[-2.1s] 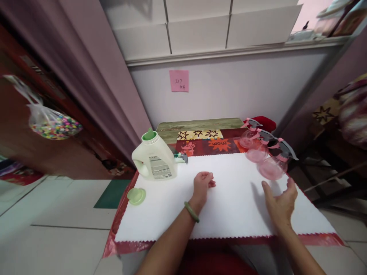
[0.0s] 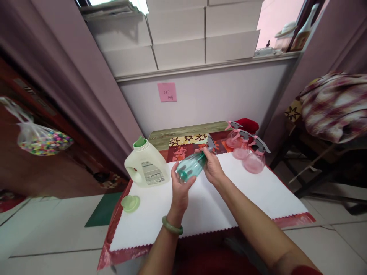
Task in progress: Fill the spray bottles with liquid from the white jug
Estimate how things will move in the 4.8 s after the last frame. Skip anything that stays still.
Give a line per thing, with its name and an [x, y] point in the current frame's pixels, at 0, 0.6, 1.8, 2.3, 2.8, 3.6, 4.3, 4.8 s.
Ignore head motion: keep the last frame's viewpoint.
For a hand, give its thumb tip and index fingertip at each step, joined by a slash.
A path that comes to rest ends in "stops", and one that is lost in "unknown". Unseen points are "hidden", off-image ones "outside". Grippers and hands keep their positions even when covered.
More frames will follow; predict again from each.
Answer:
teal spray bottle body: [191, 167] [192, 181] [189, 180] [184, 175] [189, 160] [198, 161] stops
grey and green spray head with tube: [208, 146] [212, 150] [228, 147] [221, 151] [226, 158] stops
left hand: [194, 176]/[179, 164] [176, 172]/[198, 180] [178, 179]/[187, 179] [176, 180]/[184, 177] [196, 168]/[183, 159] [207, 170]/[194, 160] [151, 198]/[138, 194] [136, 204]/[128, 203]
right hand: [204, 146]/[202, 150] [204, 156]/[200, 161] [223, 141]/[222, 149] [218, 149]/[220, 154] [224, 163]/[227, 160] [214, 177]/[213, 177] [212, 184]/[212, 186] [214, 181]/[215, 184]

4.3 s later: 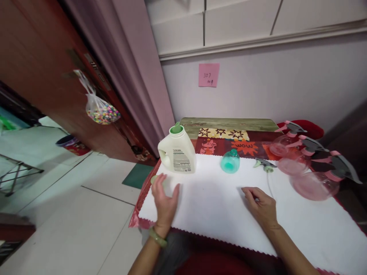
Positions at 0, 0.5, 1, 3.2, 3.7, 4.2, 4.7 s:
white jug with green spout: [178, 151] [178, 151] [178, 151] [178, 151] [175, 151] [181, 153] [187, 160]
light green jug cap: [158, 181] [157, 182] [154, 179] [193, 120] stops
left hand: [179, 185]/[167, 177] [162, 183]/[156, 179] [157, 178]/[149, 176] [192, 188]/[191, 178] [152, 150]/[153, 150] [168, 150]/[165, 152] [173, 156]/[166, 152]
right hand: [245, 190]/[243, 192] [248, 188]/[246, 190] [247, 187]/[245, 190] [191, 127]/[190, 131] [181, 159]/[193, 144] unknown

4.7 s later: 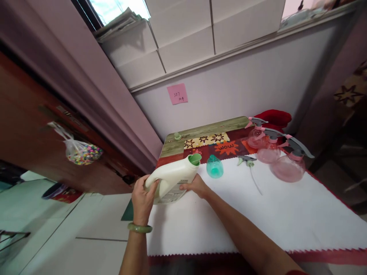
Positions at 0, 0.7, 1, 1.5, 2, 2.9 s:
white jug with green spout: [171, 180] [172, 179] [167, 178] [162, 178] [163, 175] [162, 172]
left hand: [157, 181]/[150, 178] [153, 194]/[160, 180] [150, 193]/[156, 182] [148, 189]/[149, 184] [151, 183]/[150, 179] [151, 179]/[146, 173]
right hand: [180, 189]/[179, 176] [182, 184]/[181, 174] [183, 181]/[180, 174] [191, 172]/[193, 166] [194, 169]/[195, 163] [196, 166]/[195, 161]

